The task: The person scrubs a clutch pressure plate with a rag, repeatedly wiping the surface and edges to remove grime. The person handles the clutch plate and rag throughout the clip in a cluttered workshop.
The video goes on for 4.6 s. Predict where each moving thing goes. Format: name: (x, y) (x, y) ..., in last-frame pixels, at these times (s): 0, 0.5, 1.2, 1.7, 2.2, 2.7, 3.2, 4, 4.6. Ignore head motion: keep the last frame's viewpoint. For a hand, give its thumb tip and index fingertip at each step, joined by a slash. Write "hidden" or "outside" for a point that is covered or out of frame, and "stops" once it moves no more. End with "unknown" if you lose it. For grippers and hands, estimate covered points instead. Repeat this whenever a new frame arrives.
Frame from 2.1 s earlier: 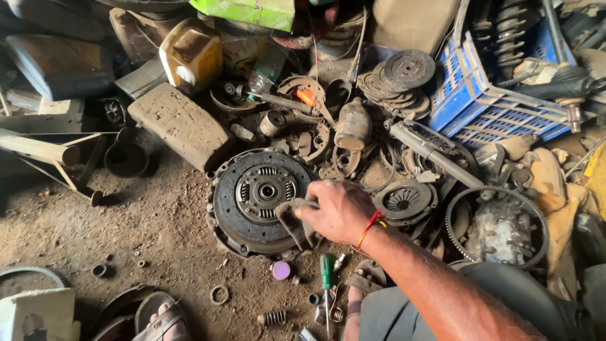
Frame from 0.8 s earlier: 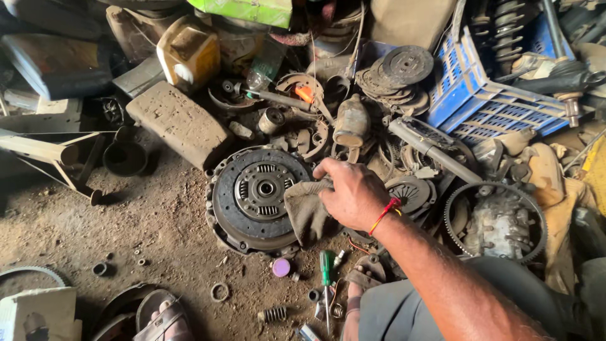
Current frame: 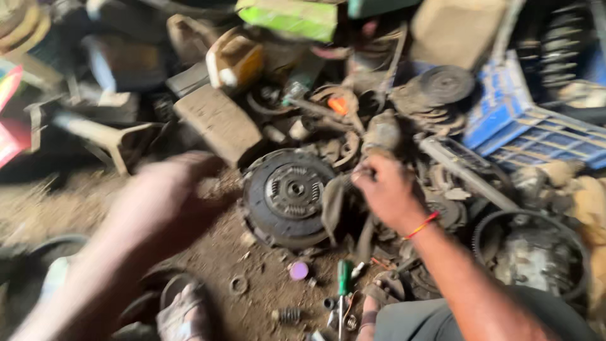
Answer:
grey-brown rag: (343, 207) (325, 218) (285, 207) (272, 205) (267, 219) (303, 216) (335, 214) (285, 212) hidden
dark round clutch plate with springs: (294, 194) (288, 203) (280, 199) (279, 200) (281, 202) stops
left hand: (238, 199)/(223, 163) (294, 240)/(256, 187) (285, 233)/(255, 192) (282, 233)/(258, 193) (280, 230)/(258, 194) (283, 233)/(263, 195) stops
right hand: (354, 183)/(355, 186) (330, 189)/(328, 190) (279, 208)/(276, 199) (273, 203)/(271, 195) (275, 210)/(268, 211) (272, 208)/(270, 210) (329, 199)/(323, 187) (287, 208)/(285, 206) (284, 209)/(282, 207)

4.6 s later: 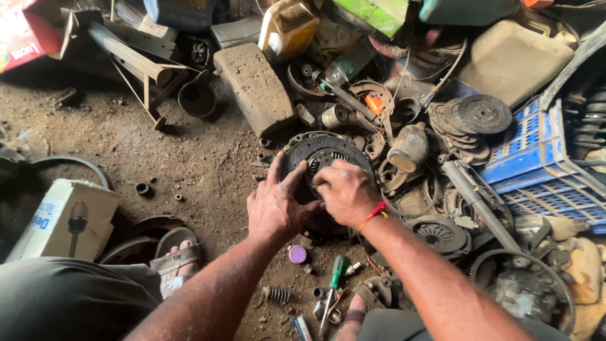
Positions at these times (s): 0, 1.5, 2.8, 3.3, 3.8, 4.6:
grey-brown rag: hidden (316, 199) (342, 229) (367, 223) (361, 219) (360, 225)
left hand: (322, 208)/(303, 163) (320, 222)/(303, 160) (325, 225)/(303, 160) (320, 226)/(299, 162) stops
right hand: (324, 184)/(322, 182) (318, 198)/(320, 195) (339, 188)/(344, 189) (351, 188)/(352, 182) (347, 181)/(348, 180) (350, 195)/(354, 194)

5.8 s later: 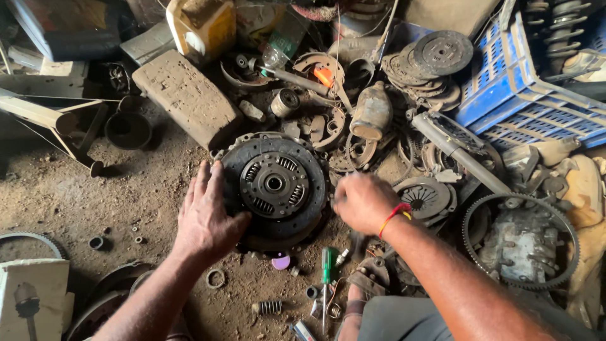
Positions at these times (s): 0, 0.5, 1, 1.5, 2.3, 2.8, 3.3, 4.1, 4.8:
grey-brown rag: (352, 237) (312, 176) (304, 177) (302, 178) (299, 178) (328, 168) (357, 186) (319, 199) (321, 211)
left hand: (250, 216)/(211, 159) (286, 229)/(233, 165) (286, 225)/(239, 168) (281, 227)/(236, 168) (281, 230)/(236, 171) (278, 244)/(232, 168) (274, 251)/(238, 171) (240, 261)/(253, 198) (238, 251)/(256, 199)
right hand: (335, 208)/(339, 204) (305, 181)/(307, 173) (298, 184)/(297, 184) (286, 198)/(285, 200) (297, 183)/(294, 179) (325, 170)/(322, 163) (339, 138)/(333, 136) (309, 183)/(315, 179) (310, 191)/(322, 188)

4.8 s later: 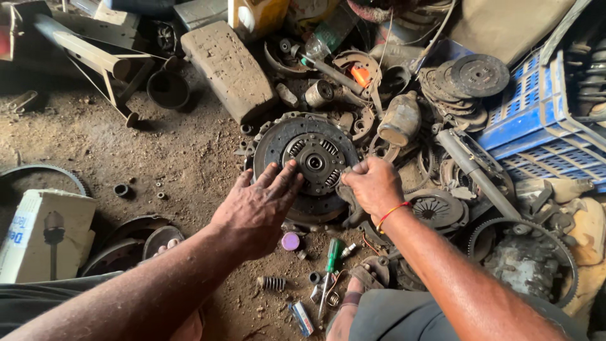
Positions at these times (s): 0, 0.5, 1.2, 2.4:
grey-brown rag: (350, 199) (323, 217) (306, 212) (299, 210)
right hand: (343, 178)/(355, 177) (319, 198)/(326, 197) (318, 196)/(315, 184) (311, 213)/(313, 213)

